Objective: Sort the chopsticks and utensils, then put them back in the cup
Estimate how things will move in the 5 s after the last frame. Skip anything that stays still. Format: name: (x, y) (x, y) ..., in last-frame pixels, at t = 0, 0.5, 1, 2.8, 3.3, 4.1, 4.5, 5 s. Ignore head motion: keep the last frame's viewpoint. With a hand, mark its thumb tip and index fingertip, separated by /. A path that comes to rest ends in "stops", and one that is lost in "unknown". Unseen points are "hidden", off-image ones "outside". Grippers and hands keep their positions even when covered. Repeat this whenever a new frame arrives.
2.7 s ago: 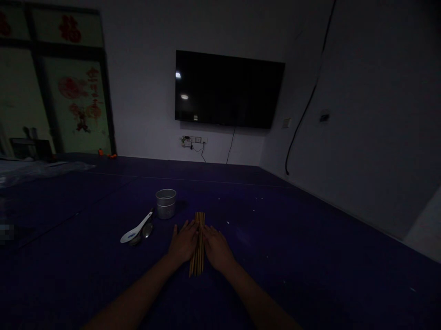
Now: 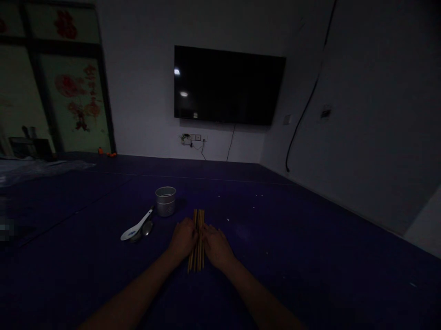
left hand: (194, 231)/(196, 232) (195, 231)/(196, 231) (196, 231)/(196, 229) (202, 230)/(202, 236) (200, 229)/(200, 222) stops

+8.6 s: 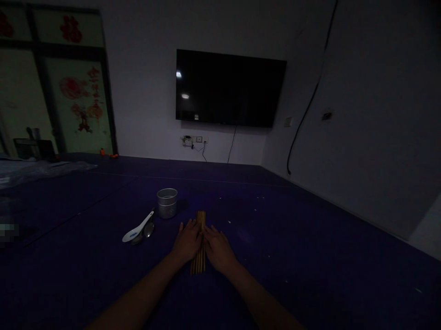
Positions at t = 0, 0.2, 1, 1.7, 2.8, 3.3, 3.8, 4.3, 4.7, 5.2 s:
white soup spoon: (138, 229) (138, 229) (138, 229) (138, 229) (138, 228) (137, 221) (202, 225) (206, 233) stops
right hand: (206, 241)/(201, 230) (206, 241)/(200, 230) (205, 240)/(200, 230) (203, 240)/(198, 229) (219, 225)/(216, 235) (217, 226)/(214, 237) (205, 239)/(202, 238) (207, 241)/(195, 231) (208, 234)/(202, 240) (210, 233)/(207, 240)

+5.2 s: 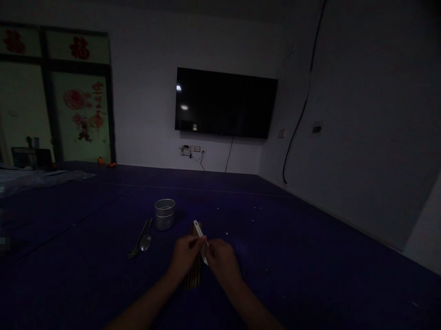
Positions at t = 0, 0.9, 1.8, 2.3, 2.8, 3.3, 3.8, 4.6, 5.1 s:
white soup spoon: (202, 242) (201, 239) (208, 250) stops
left hand: (206, 237)/(207, 247) (201, 231)/(206, 240) (202, 247)/(207, 242) unknown
right hand: (207, 245)/(204, 253) (200, 255)/(198, 236) (206, 256)/(208, 254) (205, 256)/(206, 256) (207, 256)/(206, 254) (207, 258)/(206, 252) (208, 260)/(205, 254) (206, 259)/(203, 253) (206, 258)/(203, 250)

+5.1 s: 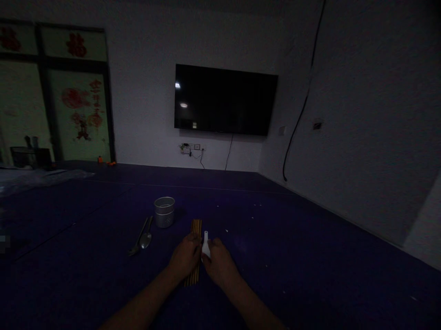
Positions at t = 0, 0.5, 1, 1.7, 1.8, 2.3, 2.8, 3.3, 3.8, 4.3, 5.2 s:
metal fork: (139, 238) (139, 238) (139, 238) (140, 234) (140, 234) (134, 227) (202, 240) (195, 234) (200, 235) (205, 228) (219, 241)
right hand: (206, 255)/(203, 247) (206, 250)/(205, 237) (206, 245)/(204, 237) (205, 245)/(203, 239) (205, 245)/(202, 239) (206, 244)/(203, 238) (203, 245)/(198, 243) (199, 246)/(196, 237) (209, 245)/(204, 243) (213, 238)/(211, 245) (223, 245)/(224, 248)

